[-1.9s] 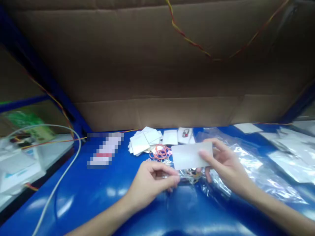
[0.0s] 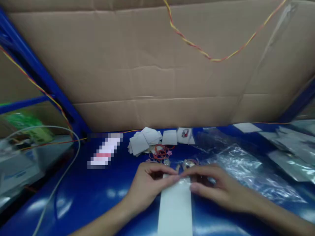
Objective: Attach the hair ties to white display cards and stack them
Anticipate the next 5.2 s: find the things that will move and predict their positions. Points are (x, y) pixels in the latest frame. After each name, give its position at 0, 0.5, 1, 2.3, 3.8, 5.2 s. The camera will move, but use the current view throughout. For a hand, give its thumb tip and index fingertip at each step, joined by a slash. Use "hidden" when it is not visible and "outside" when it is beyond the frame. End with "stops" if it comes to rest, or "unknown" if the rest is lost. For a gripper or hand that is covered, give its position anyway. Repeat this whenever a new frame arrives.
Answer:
white display card: (176, 206) (177, 197) (174, 185) (157, 166) (176, 207) (176, 208)
clear plastic sleeve: (176, 204) (177, 194) (173, 183) (157, 165) (177, 203) (176, 205)
left hand: (180, 177)/(178, 176) (177, 170)/(174, 171) (172, 163)/(170, 162) (154, 147)/(150, 146) (184, 184)/(181, 178) (186, 185)/(185, 182)
right hand: (188, 186)/(179, 178) (187, 188)/(180, 170) (190, 186)/(186, 185) unknown

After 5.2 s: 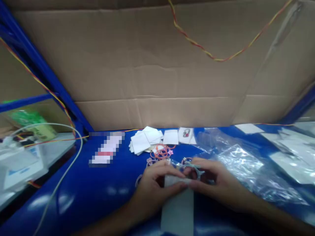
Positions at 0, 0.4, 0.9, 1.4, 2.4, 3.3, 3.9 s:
white display card: (178, 207) (177, 205) (176, 200) (175, 198) (178, 203) (173, 204) (174, 198)
clear plastic sleeve: (178, 204) (177, 202) (176, 198) (176, 195) (178, 201) (174, 201) (175, 196)
light blue hair tie: (193, 172) (195, 177) (196, 179) (202, 162) (194, 170) (174, 171) hidden
left hand: (187, 184)/(186, 181) (186, 183)/(186, 179) (184, 181)/(184, 177) (183, 177)/(181, 175) (187, 186)/(183, 176) (185, 184)/(182, 165) (184, 183)/(182, 160)
right hand: (187, 183)/(183, 180) (187, 195)/(186, 190) (188, 192)/(183, 195) (198, 165)/(188, 163) (188, 178)/(182, 181) (194, 206)/(183, 209) (191, 174)/(183, 170)

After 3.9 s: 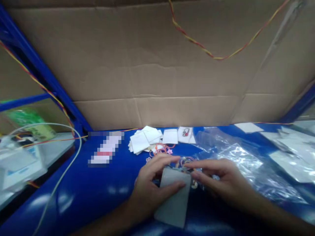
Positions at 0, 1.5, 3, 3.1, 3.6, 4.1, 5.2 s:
white display card: (173, 197) (179, 207) (179, 204) (181, 207) (188, 213) (188, 212) (185, 188)
clear plastic sleeve: (174, 195) (180, 205) (179, 202) (181, 206) (188, 211) (188, 211) (186, 188)
left hand: (183, 182)/(181, 160) (186, 192)/(189, 165) (175, 175)/(183, 176) (175, 176)/(184, 177) (187, 195)/(191, 193) (194, 221)/(193, 192) (187, 217)/(183, 161)
right hand: (190, 174)/(182, 169) (186, 192)/(192, 196) (184, 181)/(177, 172) (184, 182)/(177, 175) (184, 186)/(178, 179) (184, 184)/(178, 175) (188, 167)/(182, 158)

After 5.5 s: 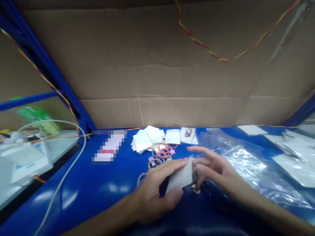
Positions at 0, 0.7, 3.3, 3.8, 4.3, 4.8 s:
white display card: (181, 177) (177, 167) (142, 133) (143, 133) (162, 151) (174, 154)
clear plastic sleeve: (182, 177) (178, 167) (143, 133) (144, 133) (163, 151) (174, 154)
light blue hair tie: hidden (187, 168) (147, 134) (149, 134) hidden hidden
left hand: (184, 193)/(189, 162) (183, 179)/(185, 168) (150, 137)/(149, 136) (151, 137)/(150, 135) (158, 152)/(164, 146) (157, 157)/(173, 142)
right hand: (195, 165)/(187, 150) (193, 162)/(195, 166) unknown

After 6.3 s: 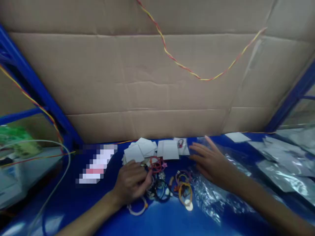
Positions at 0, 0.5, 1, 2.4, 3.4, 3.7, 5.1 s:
white display card: hidden (133, 154) (133, 154) (137, 159) (170, 189) (169, 188) (192, 165)
clear plastic sleeve: hidden hidden (200, 188) (191, 179) (178, 194) (180, 194) (199, 178)
left hand: (150, 170)/(144, 186) (150, 169)/(143, 187) (147, 165)/(140, 185) (143, 163)/(143, 155) (160, 210)/(179, 194) (174, 215)/(176, 186) (156, 171)/(155, 174)
right hand: (197, 162)/(189, 160) (201, 202)/(191, 172) (194, 167)/(198, 170) (187, 161)/(182, 159) (183, 173)/(173, 172) (183, 176)/(173, 172) (195, 150)/(194, 144)

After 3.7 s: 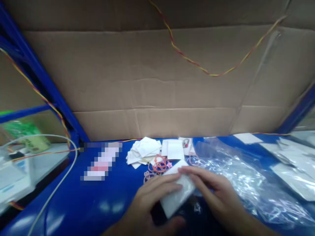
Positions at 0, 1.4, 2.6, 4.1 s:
white display card: (177, 189) (201, 165) (186, 177) (178, 182)
clear plastic sleeve: (188, 195) (208, 179) (180, 205) (179, 185)
left hand: (181, 219)/(184, 187) (162, 170)/(161, 173) (182, 197)/(177, 205) (184, 197)/(181, 207)
right hand: (191, 177)/(180, 172) (203, 149)/(201, 143) (192, 168)/(188, 151) (190, 171)/(185, 157)

